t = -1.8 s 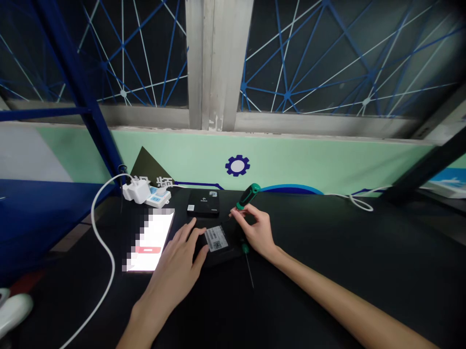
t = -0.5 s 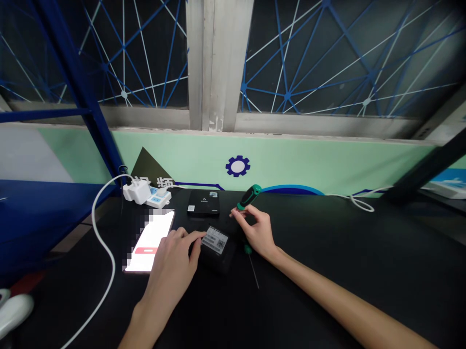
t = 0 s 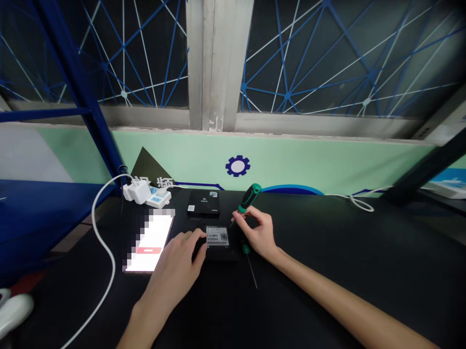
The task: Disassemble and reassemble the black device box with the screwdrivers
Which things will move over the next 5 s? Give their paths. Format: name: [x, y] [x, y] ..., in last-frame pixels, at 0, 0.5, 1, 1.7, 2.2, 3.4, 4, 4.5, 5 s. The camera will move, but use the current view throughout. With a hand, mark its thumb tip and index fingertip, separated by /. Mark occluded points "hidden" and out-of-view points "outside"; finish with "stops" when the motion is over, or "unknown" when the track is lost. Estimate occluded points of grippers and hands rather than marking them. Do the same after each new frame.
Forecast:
left hand: [203, 243]/[208, 240] [205, 244]/[207, 226] stops

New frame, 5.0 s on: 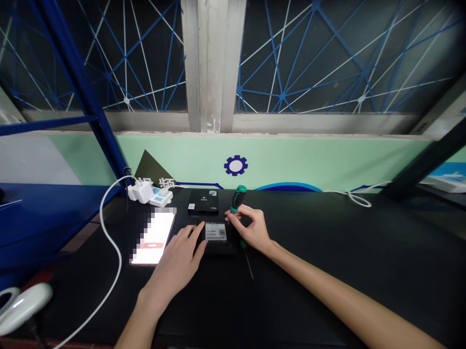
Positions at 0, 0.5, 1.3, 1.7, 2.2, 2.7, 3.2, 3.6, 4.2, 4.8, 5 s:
green and black screwdriver: [234, 208] [233, 207] [232, 206] [232, 206] [232, 207] [232, 205] [233, 207] [235, 208] [252, 204] [252, 229] [257, 236]
right hand: [228, 213]/[227, 218] [227, 213]/[227, 218] [227, 213]/[227, 216] [228, 213]/[229, 218] [228, 214]/[230, 218] [226, 213]/[230, 215] [225, 214]/[235, 218] [225, 214]/[236, 219] [242, 199]/[246, 185] [242, 208]/[242, 207] [243, 211]/[247, 217]

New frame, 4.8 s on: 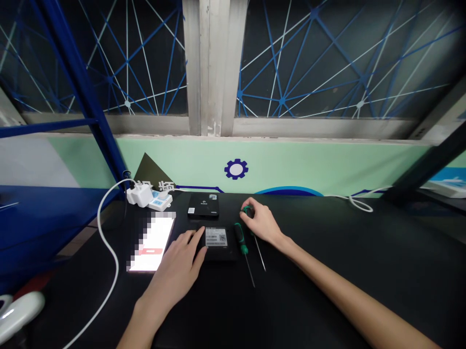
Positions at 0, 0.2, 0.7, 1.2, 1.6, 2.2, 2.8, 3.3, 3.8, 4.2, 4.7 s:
black device box: [216, 242] [216, 242] [216, 242] [216, 243] [217, 243] [217, 243] [218, 242] [217, 231] [216, 228] [216, 236] [213, 240]
green and black screwdriver: [254, 235] [258, 242] [256, 247] [258, 252] [262, 256] [262, 260] stops
green and black screwdriver: [244, 249] [244, 249] [244, 249] [249, 255] [252, 260] [252, 263] stops
left hand: [206, 245]/[206, 228] [205, 246]/[205, 228] [205, 246]/[206, 227] [205, 245]/[205, 228] [205, 246]/[202, 226] [204, 245]/[203, 228] [206, 247]/[203, 226] [204, 238]/[198, 212] [200, 230]/[197, 211] [197, 227]/[200, 238] [200, 235]/[202, 243]
right hand: [243, 213]/[243, 212] [244, 215]/[248, 222] [234, 217]/[237, 220] [239, 229]/[240, 233] [246, 233]/[249, 234] [226, 251]/[221, 221] [229, 255]/[227, 222] [223, 234]/[228, 216] [228, 232]/[226, 223] [227, 254]/[226, 240] [225, 264]/[223, 247]

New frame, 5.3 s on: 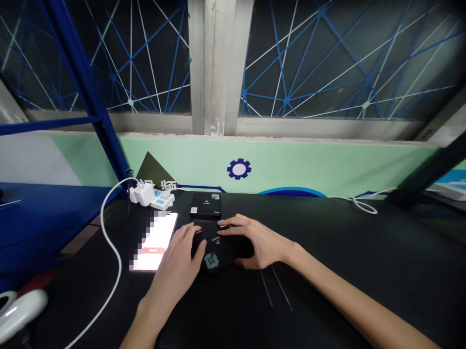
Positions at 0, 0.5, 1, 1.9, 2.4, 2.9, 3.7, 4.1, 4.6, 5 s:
black device box: [218, 244] [218, 240] [216, 244] [214, 245] [223, 247] [227, 243] [228, 240] [232, 237] [238, 215] [238, 213]
green and black screwdriver: [261, 271] [261, 271] [261, 271] [261, 271] [259, 259] [261, 263] stops
left hand: [204, 239]/[203, 229] [202, 240]/[201, 232] [200, 242]/[196, 227] [207, 245]/[191, 242] [207, 246]/[203, 247] [207, 252]/[208, 239] [208, 246]/[208, 240] stops
right hand: [239, 264]/[217, 233] [243, 248]/[216, 228] [232, 269]/[220, 226] [247, 239]/[247, 228] [252, 243]/[255, 234] [238, 245]/[243, 230] [229, 259]/[231, 233] [233, 253]/[235, 229] [243, 228]/[231, 219] [240, 225]/[233, 216]

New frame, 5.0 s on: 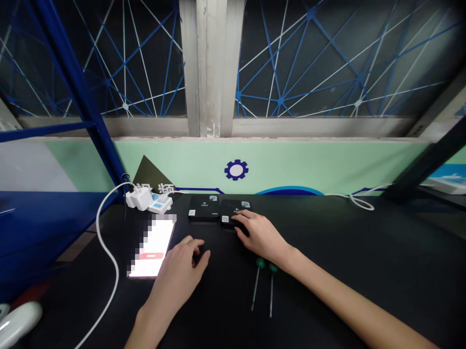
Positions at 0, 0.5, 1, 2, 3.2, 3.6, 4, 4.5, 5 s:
black device box: [204, 208] [204, 208] [204, 208] [206, 213] [210, 245] [210, 245] [212, 244] [215, 241] [221, 243]
green and black screwdriver: [273, 268] [273, 268] [273, 268] [273, 268] [273, 268] [276, 265] [270, 256] stops
green and black screwdriver: [260, 264] [260, 264] [260, 264] [260, 264] [260, 264] [260, 262] [254, 255] stops
left hand: [207, 249]/[206, 245] [207, 250]/[206, 246] [208, 249]/[207, 246] [202, 241]/[204, 240] [200, 249]/[203, 231] [201, 249]/[203, 232] [212, 261]/[207, 231] [213, 257]/[210, 231] [215, 258]/[215, 233]
right hand: [238, 226]/[232, 218] [235, 228]/[231, 216] [234, 227]/[230, 217] [226, 237]/[212, 220] [248, 232]/[266, 231] [255, 238]/[262, 236] [251, 230]/[256, 230] [247, 228]/[251, 226] [248, 233]/[252, 227]

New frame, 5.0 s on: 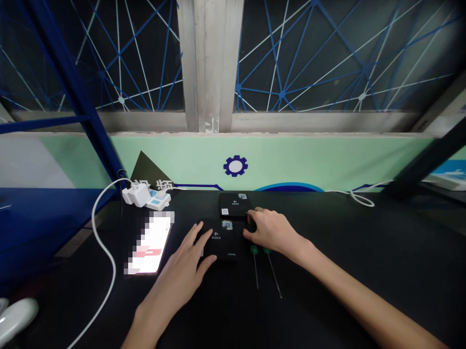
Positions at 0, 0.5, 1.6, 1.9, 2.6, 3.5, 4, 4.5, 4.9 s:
black device box: [219, 239] [219, 241] [219, 241] [220, 243] [221, 229] [218, 237] [216, 244] stops
left hand: [213, 254]/[213, 229] [213, 256]/[212, 229] [206, 246]/[198, 229] [207, 246]/[201, 228] [204, 234]/[199, 216] [193, 225]/[200, 221] [198, 242]/[197, 224] stops
right hand: [247, 229]/[251, 223] [251, 227]/[257, 222] [231, 263]/[225, 217] [232, 265]/[224, 219] [230, 232]/[225, 207] [236, 250]/[227, 232] [233, 273]/[227, 254] [253, 236]/[260, 219] [255, 253]/[257, 226]

